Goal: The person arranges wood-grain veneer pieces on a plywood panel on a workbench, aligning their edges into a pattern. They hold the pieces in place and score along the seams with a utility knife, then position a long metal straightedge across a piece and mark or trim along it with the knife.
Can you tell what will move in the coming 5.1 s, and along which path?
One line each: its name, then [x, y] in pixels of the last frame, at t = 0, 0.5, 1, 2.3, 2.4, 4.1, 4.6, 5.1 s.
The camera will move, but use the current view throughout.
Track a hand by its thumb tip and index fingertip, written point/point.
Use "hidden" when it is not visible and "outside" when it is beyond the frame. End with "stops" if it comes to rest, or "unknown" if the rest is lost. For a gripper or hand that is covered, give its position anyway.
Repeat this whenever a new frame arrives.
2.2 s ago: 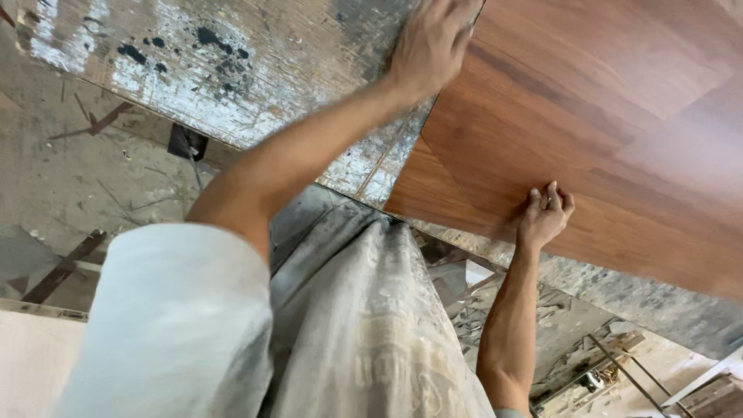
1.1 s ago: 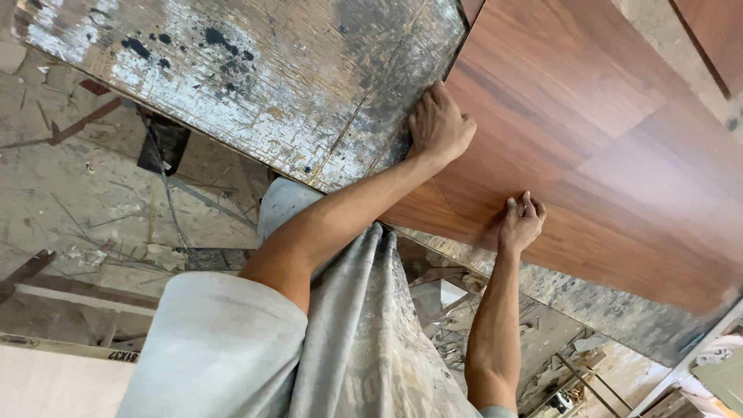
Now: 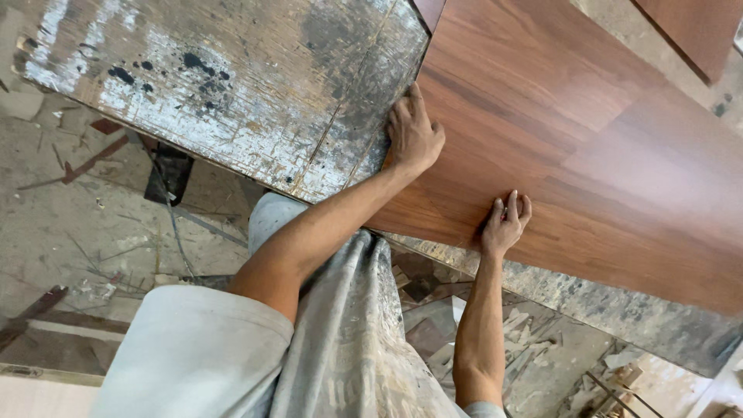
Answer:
angular wood-grain template panel: [528, 93] [504, 84] [487, 84] [483, 76] [481, 75] [510, 76] [494, 111] [497, 102]
left hand: [438, 122]/[410, 75] [418, 103]/[398, 56] [411, 97]/[383, 47] [394, 82]/[382, 59] [397, 82]/[386, 50] [431, 2]/outside unknown
right hand: [500, 187]/[520, 175] [497, 187]/[518, 174] [484, 194]/[501, 180] [475, 190]/[489, 175] [476, 189]/[490, 175] [488, 210]/[503, 199] [494, 207]/[509, 196] [495, 202]/[511, 190]

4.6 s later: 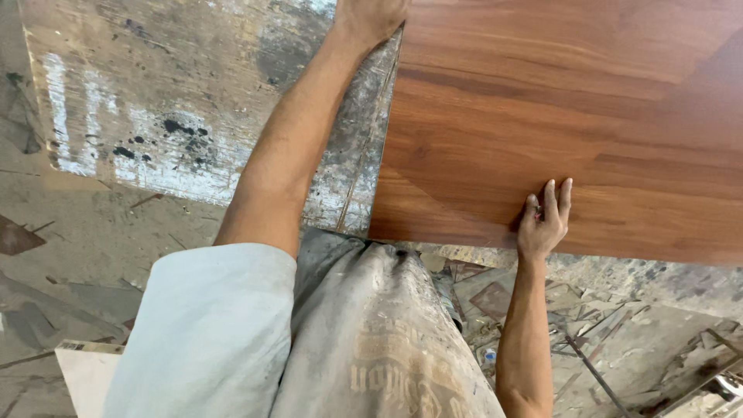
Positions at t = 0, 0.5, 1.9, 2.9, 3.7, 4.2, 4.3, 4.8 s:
angular wood-grain template panel: [528, 70] [524, 68] [524, 49] stops
red and white utility knife: hidden hidden [427, 271] [714, 19] [656, 74] [621, 108] [584, 142] [672, 65]
right hand: [532, 190]/[552, 175] [532, 185]/[552, 169] [417, 279]/[407, 270] [723, 11]/[699, 28] unknown

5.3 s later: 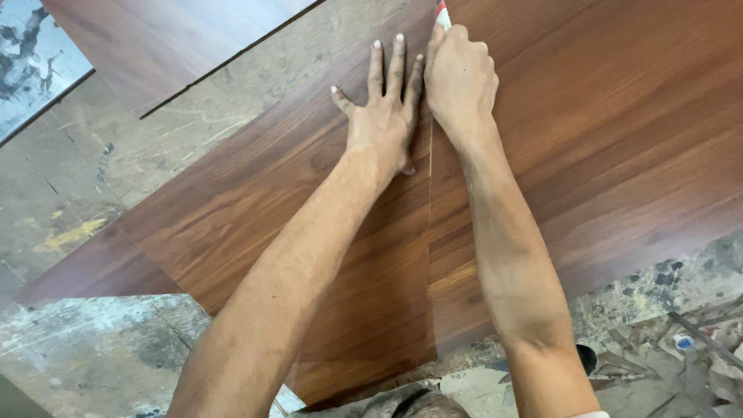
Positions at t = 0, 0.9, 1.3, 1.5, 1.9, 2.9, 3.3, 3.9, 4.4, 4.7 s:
red and white utility knife: [443, 20] [452, 228] [439, 196] [438, 188] [439, 195] [442, 213] [441, 206] [443, 206] [440, 304] [441, 232]
left hand: [407, 170]/[417, 56] [409, 174]/[418, 92] [400, 168]/[407, 113] [404, 269]/[408, 195] [403, 272]/[408, 201] [400, 269]/[409, 197] [404, 271]/[413, 197] [407, 274]/[418, 203] [408, 275]/[414, 196] [400, 269]/[408, 194]
right hand: [437, 28]/[451, 50] [436, 227]/[453, 245] [423, 201]/[445, 213] [424, 197]/[443, 204] [430, 201]/[437, 206] [437, 221]/[446, 228] [433, 211]/[447, 219] [437, 214]/[453, 225] [433, 305]/[445, 313] [436, 240]/[445, 249]

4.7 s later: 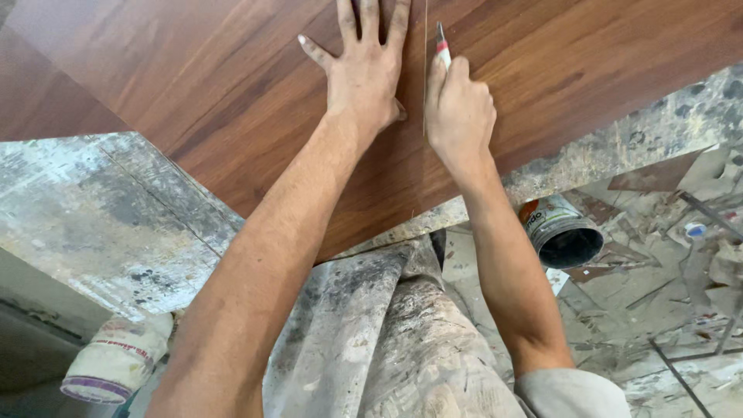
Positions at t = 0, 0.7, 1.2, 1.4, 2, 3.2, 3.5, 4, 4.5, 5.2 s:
red and white utility knife: [443, 55] [436, 190] [432, 130] [432, 127] [437, 151] [432, 218] [448, 184] [432, 162] [440, 153] [434, 202]
left hand: [394, 114]/outside [402, 121]/[406, 18] [404, 65]/outside [406, 107]/[411, 44] [393, 176]/[406, 102] unknown
right hand: [436, 64]/[448, 81] [428, 197]/[445, 208] [413, 125]/[439, 129] [413, 127]/[438, 131] [433, 157]/[441, 167] [423, 224]/[439, 232] [436, 189]/[446, 194] [424, 179]/[438, 187] [432, 161]/[442, 155] [426, 209]/[440, 215]

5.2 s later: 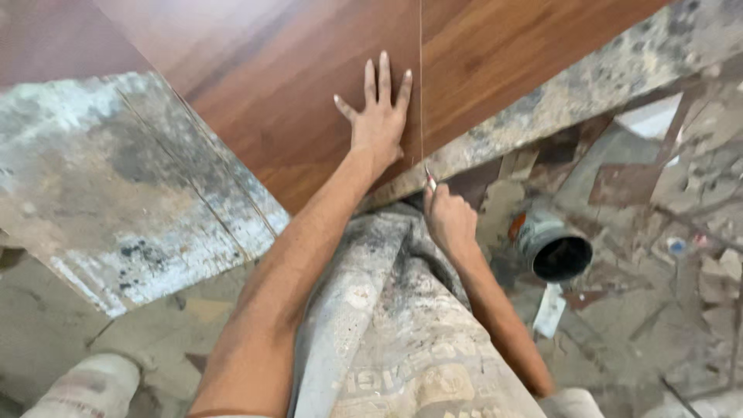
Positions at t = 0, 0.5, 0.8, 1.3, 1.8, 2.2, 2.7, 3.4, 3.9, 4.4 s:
angular wood-grain template panel: [290, 58] outside outside outside outside stops
long notched wood-grain veneer sheet: [488, 46] [488, 46] [488, 46] [488, 46] [389, 10] [391, 4] outside outside outside outside
red and white utility knife: [432, 183] [425, 84] [442, 57] [639, 18] [439, 105] [443, 95] [425, 84] outside outside outside
left hand: [398, 154]/[407, 74] [322, 119]/[275, 98] [241, 124]/[208, 116] [221, 107]/[207, 107] [227, 100]/[211, 108] [239, 107]/[222, 88] [317, 159]/[306, 138] [360, 148]/[342, 122] [388, 150]/[372, 147] [395, 161]/[378, 153]
right hand: [425, 190]/[439, 197] [410, 73]/[411, 70] [412, 67]/[416, 61] outside [432, 99]/[455, 74] [422, 107]/[451, 73] [416, 101]/[439, 72] outside outside outside

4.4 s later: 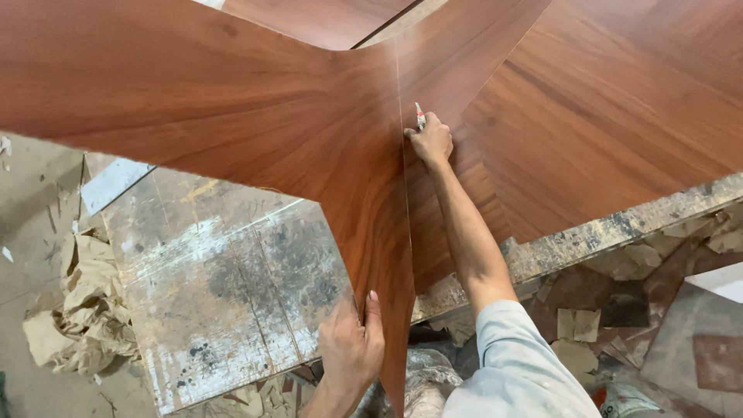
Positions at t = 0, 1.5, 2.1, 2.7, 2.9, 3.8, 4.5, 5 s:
long notched wood-grain veneer sheet: [383, 134] [385, 124] [392, 172] [391, 158] stops
red and white utility knife: [420, 120] [412, 92] [433, 97] [444, 149] [426, 109] hidden [429, 109] [429, 122]
left hand: [370, 297]/[361, 290] [366, 303]/[354, 301] [328, 254]/[301, 235] [401, 140]/[402, 121] [402, 148]/[403, 129] [409, 155]/[408, 135] stops
right hand: [404, 131]/[422, 126] [399, 102]/[415, 100] [426, 100]/[428, 94] [440, 144]/[441, 156] [424, 108]/[434, 123] [422, 100]/[434, 112] [422, 108]/[436, 118] [422, 117]/[436, 125]

